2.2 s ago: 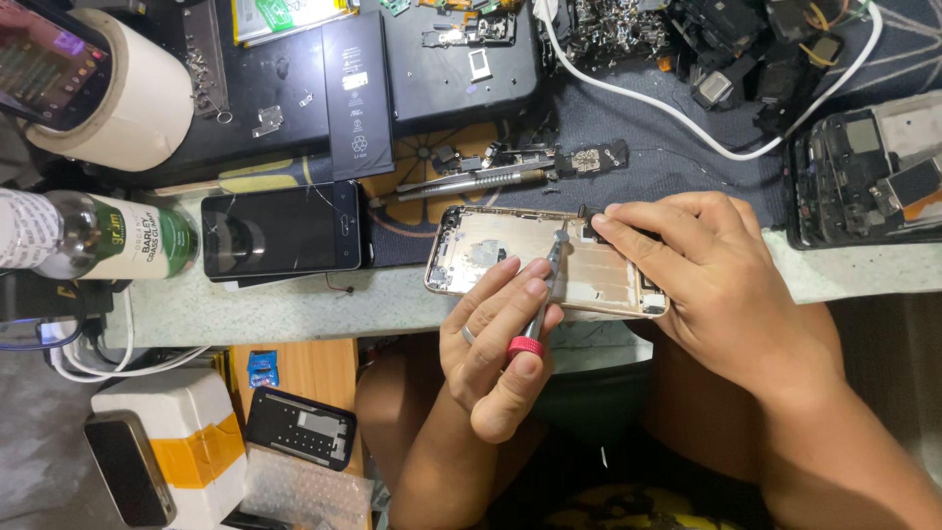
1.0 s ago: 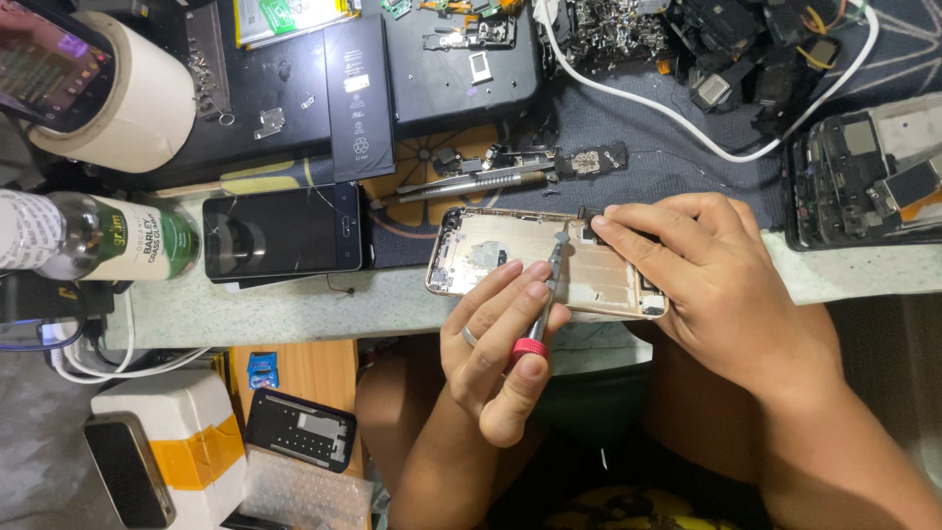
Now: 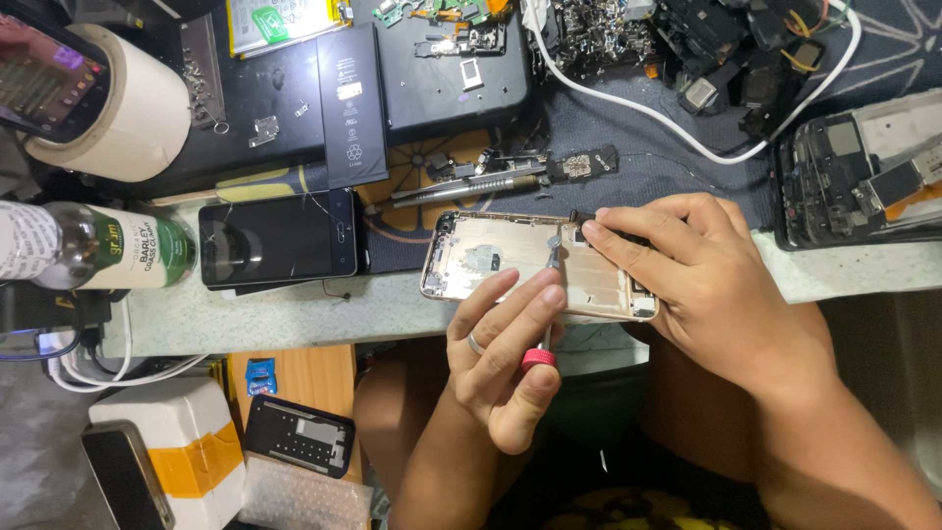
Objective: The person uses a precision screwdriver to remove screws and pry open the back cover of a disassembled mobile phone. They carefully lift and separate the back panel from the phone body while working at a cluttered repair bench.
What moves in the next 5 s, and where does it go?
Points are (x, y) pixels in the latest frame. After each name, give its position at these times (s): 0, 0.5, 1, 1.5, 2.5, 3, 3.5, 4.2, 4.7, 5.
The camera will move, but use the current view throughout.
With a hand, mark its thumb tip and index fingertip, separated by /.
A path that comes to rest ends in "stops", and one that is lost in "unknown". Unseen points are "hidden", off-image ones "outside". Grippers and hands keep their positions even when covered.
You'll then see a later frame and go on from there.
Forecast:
silver precision screwdriver with red cap: (551, 291) (565, 291) (550, 290) (541, 292) (549, 293) (551, 295) (550, 295) (532, 292) (508, 293) (496, 288)
left hand: (551, 365)/(553, 358) (585, 364)/(581, 375) (556, 312)/(538, 362) (577, 308)/(534, 362) (542, 305)/(533, 364) (550, 309)/(540, 376) (557, 300)/(540, 376) (541, 299)/(499, 354) (504, 314)/(448, 350) (486, 309)/(425, 336)
right hand: (613, 279)/(593, 232) (616, 284)/(586, 234) (621, 279)/(587, 234) (620, 279)/(587, 234) (625, 278)/(590, 234) (628, 274)/(587, 233) (627, 275)/(588, 232) (645, 284)/(588, 229) (593, 320)/(592, 237) (590, 336)/(591, 239)

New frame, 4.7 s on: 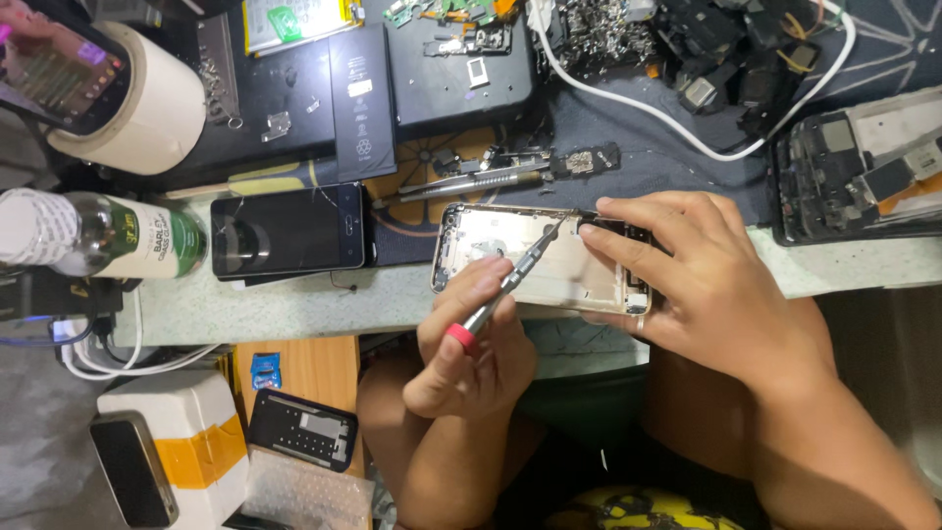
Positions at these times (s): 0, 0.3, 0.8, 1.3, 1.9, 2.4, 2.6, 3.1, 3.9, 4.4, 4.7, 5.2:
silver precision screwdriver with red cap: (509, 283) (498, 278) (507, 292) (483, 287) (449, 283) (440, 286) (446, 282) (374, 300) (390, 286) (392, 284) stops
left hand: (504, 305)/(450, 336) (487, 300)/(428, 323) (494, 312)/(429, 336) (473, 308)/(409, 324) (430, 305)/(373, 314) (426, 305)/(359, 313) (429, 312)/(363, 321) (350, 288)/(291, 297) (364, 314)/(298, 326) (368, 307)/(307, 319) stops
right hand: (591, 314)/(591, 232) (587, 329)/(590, 235) (585, 249)/(580, 223) (598, 165)/(591, 160) (552, 250)/(549, 235) (536, 197)/(544, 187) (543, 173)/(534, 155) (589, 307)/(572, 264) (593, 284)/(608, 253) (596, 275)/(611, 250) (608, 293)/(612, 261) (607, 300)/(609, 264)

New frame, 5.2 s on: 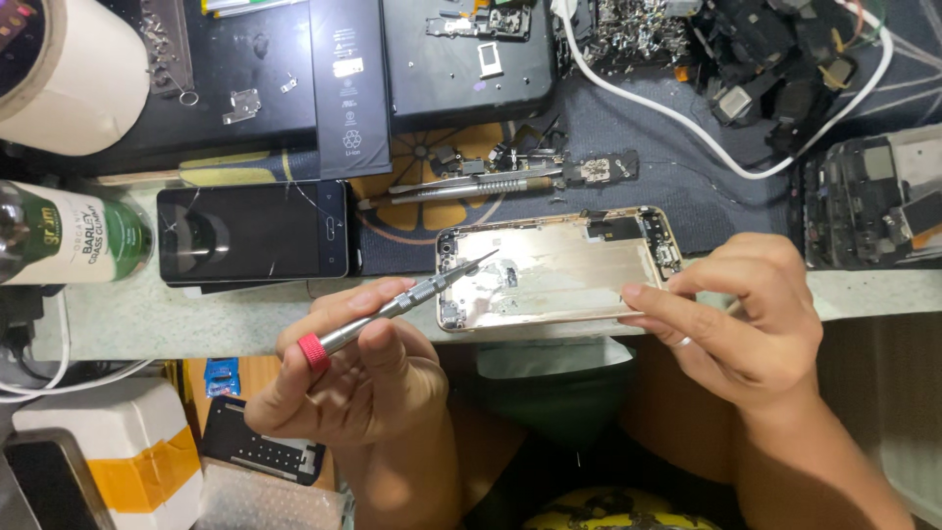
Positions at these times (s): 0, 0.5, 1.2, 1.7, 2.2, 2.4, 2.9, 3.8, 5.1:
silver precision screwdriver with red cap: (396, 306) (401, 305) (415, 295) (407, 295) (508, 324) (554, 307) (553, 318) (546, 306) (556, 303)
gold phone back housing: (556, 268) (548, 267) (561, 252) (542, 255) (528, 269) (518, 274) stops
left hand: (363, 333)/(287, 348) (370, 330)/(298, 348) (386, 318)/(304, 327) (391, 313)/(308, 338) (533, 326)/(467, 372) (568, 310)/(539, 357) (561, 330)/(531, 387) (550, 321)/(520, 362) (561, 332)/(531, 373)
right hand: (623, 322)/(634, 287) (612, 323)/(617, 293) (593, 321)/(626, 202) (588, 319)/(598, 234) (577, 332)/(587, 247) (569, 338)/(583, 255) (567, 339)/(587, 246) (569, 342)/(589, 253) (565, 334)/(588, 246)

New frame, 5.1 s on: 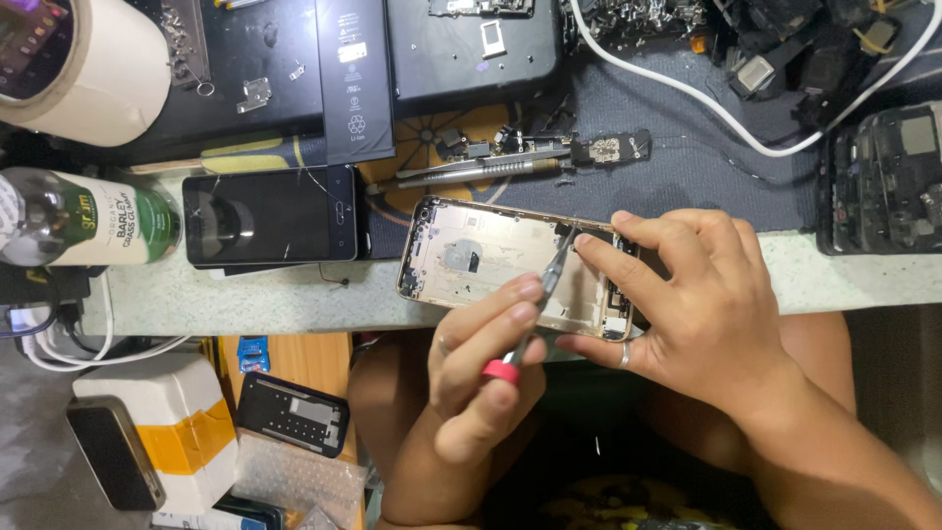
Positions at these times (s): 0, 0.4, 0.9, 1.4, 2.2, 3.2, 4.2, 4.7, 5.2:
silver precision screwdriver with red cap: (537, 303) (549, 304) (549, 305) (560, 314) (553, 316) (559, 320) (565, 318) (555, 316) (557, 314)
left hand: (547, 331)/(501, 373) (553, 330)/(525, 383) (552, 321)/(534, 377) (566, 395)/(559, 402) (548, 397)/(541, 396) (555, 403)/(555, 414) (579, 340)/(556, 411) (569, 368)/(547, 406) (577, 335)/(543, 403)
right hand: (564, 330)/(588, 242) (566, 328)/(589, 243) (567, 329)/(593, 241) (572, 323)/(588, 243) (579, 334)/(586, 247) stops

